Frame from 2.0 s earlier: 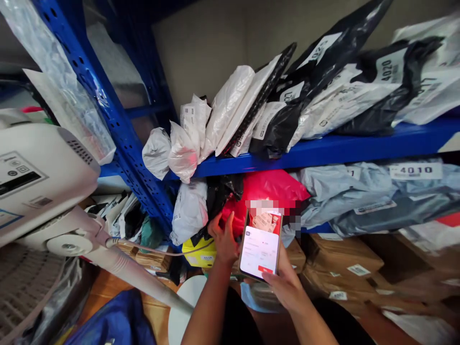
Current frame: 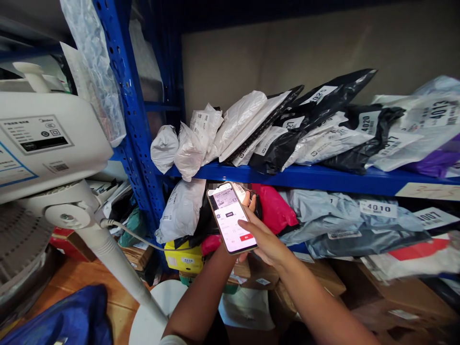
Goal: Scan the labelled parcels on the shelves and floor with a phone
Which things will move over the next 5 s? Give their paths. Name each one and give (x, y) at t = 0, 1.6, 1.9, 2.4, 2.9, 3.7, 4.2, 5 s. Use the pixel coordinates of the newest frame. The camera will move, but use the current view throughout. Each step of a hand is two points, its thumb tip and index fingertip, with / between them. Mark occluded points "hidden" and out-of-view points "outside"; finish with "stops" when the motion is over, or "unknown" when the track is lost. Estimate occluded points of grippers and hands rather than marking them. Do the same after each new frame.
smartphone: (232, 218) (297, 255) (291, 263) (286, 273) (257, 264) (217, 275) (188, 223) (206, 212)
bright red mailer bag: (270, 211) (270, 211) (258, 212) (264, 214) stops
black plastic parcel with white label: hidden (225, 209) (222, 205) (223, 204) (216, 208) (230, 207) stops
right hand: (235, 219)/(231, 201) (308, 285)/(299, 232) (321, 298)/(294, 240) (310, 305)/(282, 251) (273, 288)/(260, 240) (235, 308)/(214, 250) (193, 237)/(195, 212) (209, 219)/(211, 201)

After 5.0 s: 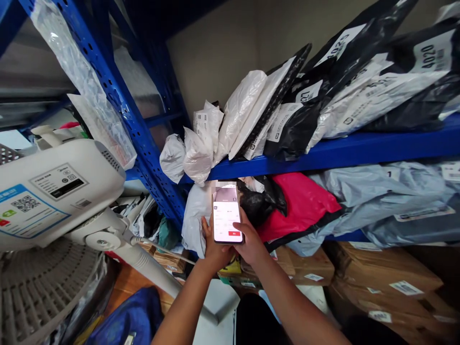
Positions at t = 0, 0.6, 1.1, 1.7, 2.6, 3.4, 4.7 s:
smartphone: (227, 214) (218, 214) (215, 213) (214, 214) (237, 205) (209, 209) (213, 209)
pale grey mailer bag: (196, 217) (182, 214) (181, 214) (181, 215) (188, 214) (177, 214) (185, 212)
left hand: (230, 239)/(233, 215) (218, 225)/(213, 204) (218, 226)/(211, 205) (220, 227)/(213, 206) (226, 246)/(223, 228) (210, 233)/(210, 217) (212, 232)/(219, 218)
right hand: (232, 222)/(231, 201) (220, 218)/(218, 203) (217, 219)/(215, 202) (216, 219)/(215, 201) (240, 212)/(241, 195) (211, 212)/(211, 199) (214, 214)/(215, 199)

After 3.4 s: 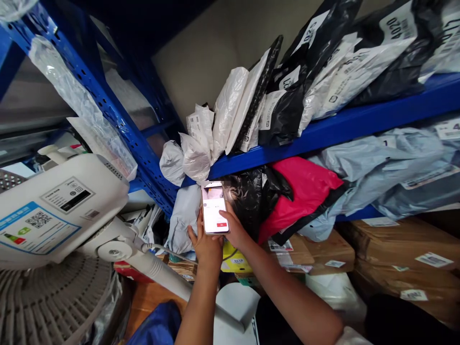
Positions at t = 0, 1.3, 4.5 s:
smartphone: (215, 208) (219, 208) (288, 253)
left hand: (220, 233)/(217, 217) (222, 232)/(227, 218) (223, 234)/(213, 212)
right hand: (217, 210)/(216, 198) (221, 212)/(220, 198) (298, 278)/(292, 233)

